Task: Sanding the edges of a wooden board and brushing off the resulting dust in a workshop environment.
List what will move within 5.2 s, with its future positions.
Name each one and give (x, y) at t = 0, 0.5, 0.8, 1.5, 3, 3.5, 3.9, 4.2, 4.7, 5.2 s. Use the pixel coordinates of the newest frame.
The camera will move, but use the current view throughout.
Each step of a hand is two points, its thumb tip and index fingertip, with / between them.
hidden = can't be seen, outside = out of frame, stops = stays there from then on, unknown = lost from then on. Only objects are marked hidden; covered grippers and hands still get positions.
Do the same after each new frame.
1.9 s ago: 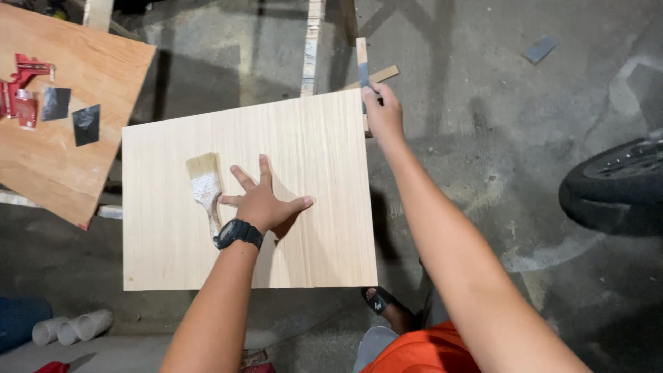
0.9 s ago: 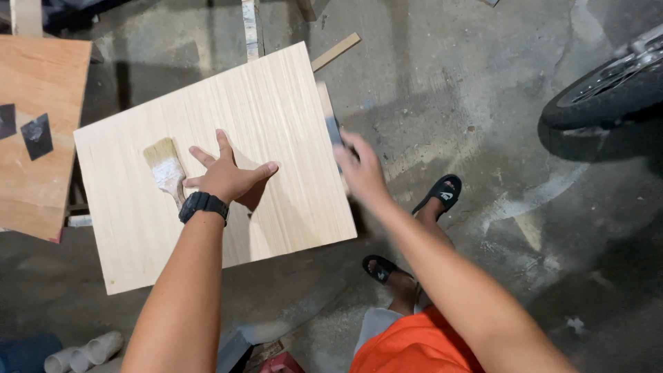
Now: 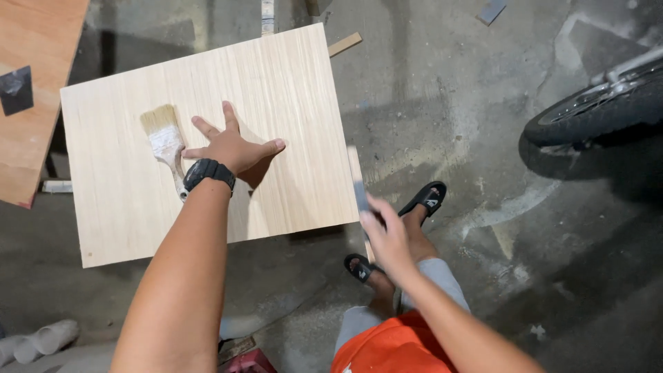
wooden sanding block wrapped in gray sandpaper: (362, 199) (344, 102) (363, 188) (352, 134) (358, 167) (342, 92) (359, 167) (359, 170) (359, 167) (346, 96)
right hand: (360, 211)/(364, 195) (346, 112)/(349, 104) (365, 199)/(367, 183) (354, 145)/(357, 136) (359, 177)/(362, 167) (342, 100)/(351, 92) (357, 174)/(362, 161) (359, 175)/(364, 165) (360, 176)/(363, 165) (349, 102)/(355, 97)

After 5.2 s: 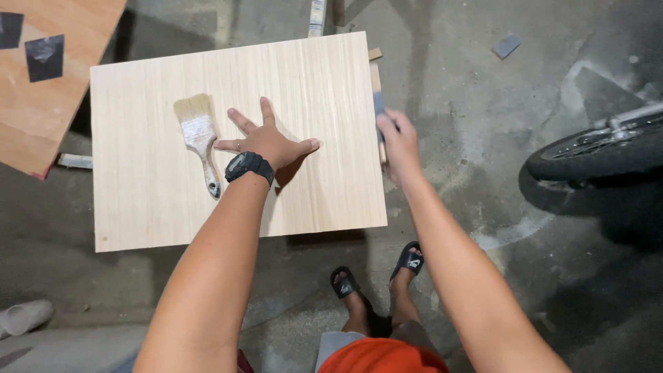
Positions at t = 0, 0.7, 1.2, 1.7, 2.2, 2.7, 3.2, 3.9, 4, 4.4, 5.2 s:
wooden sanding block wrapped in gray sandpaper: (378, 109) (369, 49) (375, 97) (376, 97) (374, 96) (366, 39) (370, 57) (379, 129) (374, 94) (389, 219) (386, 196)
right hand: (381, 115)/(385, 111) (369, 54)/(376, 50) (376, 105)/(380, 100) (379, 106)/(381, 100) (377, 105)/(378, 101) (366, 42)/(370, 40) (369, 61)/(375, 58) (379, 134)/(385, 127) (377, 98)/(380, 94) (393, 232)/(392, 217) (385, 206)/(386, 195)

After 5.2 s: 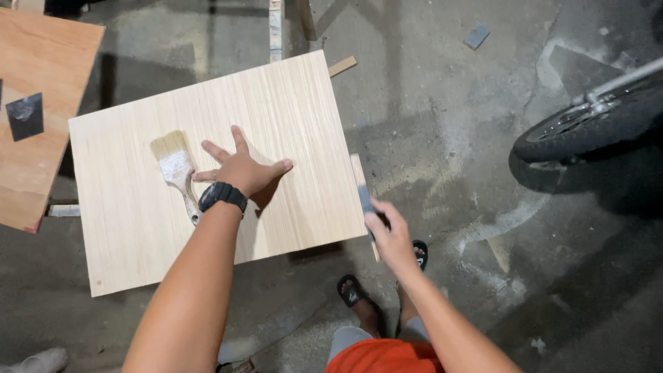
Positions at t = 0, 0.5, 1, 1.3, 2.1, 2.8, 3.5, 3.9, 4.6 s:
wooden sanding block wrapped in gray sandpaper: (366, 203) (326, 41) (368, 218) (346, 120) (362, 193) (357, 246) (226, 336) (203, 355) (226, 321)
paintbrush with pale wooden handle: (177, 171) (177, 171) (177, 171) (177, 171) (177, 171) (177, 171) (177, 171) (179, 171) (263, 168)
left hand: (294, 160)/(231, 129) (294, 160)/(231, 125) (294, 162)/(228, 126) (295, 161)/(232, 127) (293, 165)/(230, 130) (295, 321)/(296, 305) (212, 345)/(226, 323) (187, 372)/(208, 339) (223, 333)/(230, 310)
right hand: (365, 213)/(367, 202) (329, 47)/(325, 43) (371, 230)/(373, 214) (346, 125)/(350, 118) (363, 202)/(365, 189) (371, 250)/(363, 257) (231, 322)/(249, 335) (175, 211)/(188, 181) (303, 190)/(307, 193)

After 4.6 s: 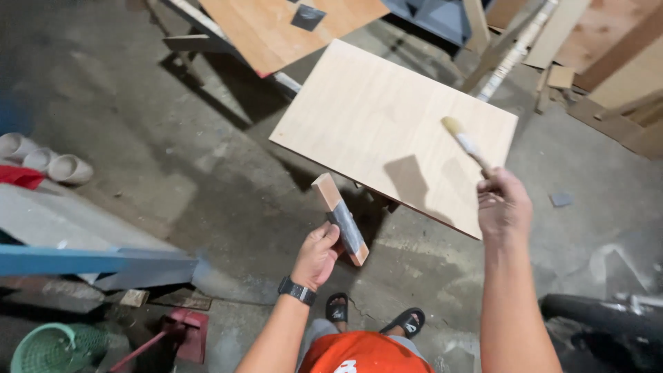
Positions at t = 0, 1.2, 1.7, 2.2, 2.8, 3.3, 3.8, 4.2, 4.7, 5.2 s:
wooden sanding block wrapped in gray sandpaper: (342, 221) (408, 200) (407, 203) (387, 215) (415, 218) (432, 214) stops
paintbrush with pale wooden handle: (467, 144) (493, 231) (473, 247) (522, 240) (520, 186) (559, 119) (565, 111) (519, 237) (541, 205) (541, 127)
left hand: (337, 226)/(347, 217) (404, 211)/(410, 197) (405, 211)/(409, 196) (382, 217)/(387, 210) (415, 218)/(410, 209) (432, 213)/(425, 204) stops
right hand: (493, 172)/(492, 175) (528, 267)/(537, 261) (507, 264)/(519, 256) (548, 239)/(567, 246) (552, 176)/(544, 178) (584, 118)/(584, 118) (584, 110)/(584, 110) (537, 231)/(530, 229) (563, 206)/(562, 200) (556, 134)/(558, 133)

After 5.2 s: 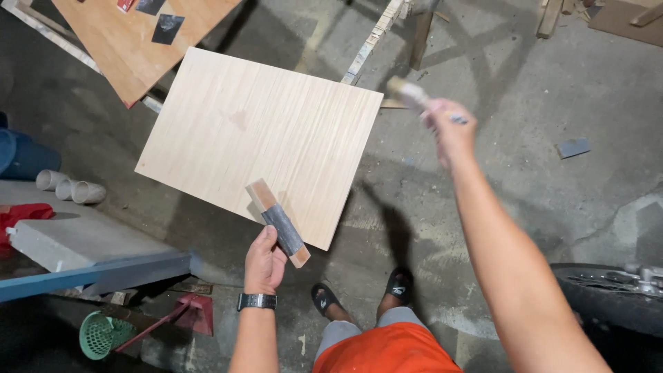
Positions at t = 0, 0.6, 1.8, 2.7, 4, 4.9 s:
wooden sanding block wrapped in gray sandpaper: (279, 224) (275, 221) (263, 255) (290, 234) (271, 249) (280, 251)
paintbrush with pale wooden handle: (416, 98) (392, 143) (347, 273) (379, 192) (378, 208) (369, 218)
left hand: (272, 224)/(277, 214) (268, 222)/(273, 213) (255, 259)/(267, 247) (282, 235)/(286, 223) (264, 253)/(267, 241) (273, 253)/(276, 242)
right hand: (429, 106)/(433, 103) (404, 151)/(407, 146) (365, 285)/(363, 274) (399, 190)/(395, 190) (398, 203)/(396, 208) (388, 219)/(383, 217)

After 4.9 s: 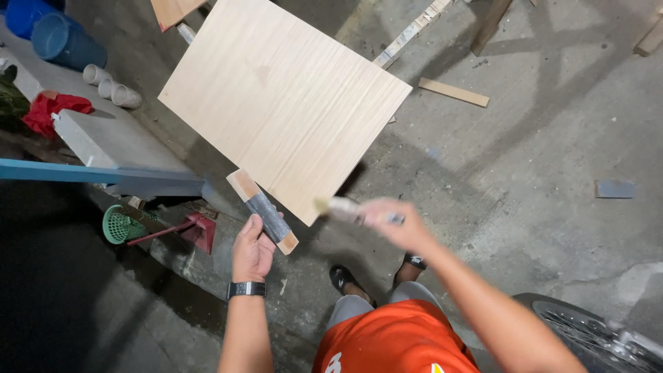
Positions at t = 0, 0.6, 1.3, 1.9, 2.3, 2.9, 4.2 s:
wooden sanding block wrapped in gray sandpaper: (263, 212) (261, 218) (262, 225) (256, 222) (254, 214) (208, 141) (270, 121)
paintbrush with pale wooden handle: (347, 210) (380, 164) (470, 84) (289, 248) (208, 186) (91, 135) outside
left hand: (256, 213)/(262, 203) (254, 222)/(261, 211) (254, 229)/(262, 217) (248, 225)/(254, 215) (248, 219)/(252, 208) (204, 145)/(216, 137) outside
right hand: (364, 217)/(361, 213) (389, 189)/(389, 186) (474, 96)/(475, 89) (358, 223)/(355, 217) (315, 170)/(309, 160) (213, 162)/(220, 145) (266, 126)/(276, 118)

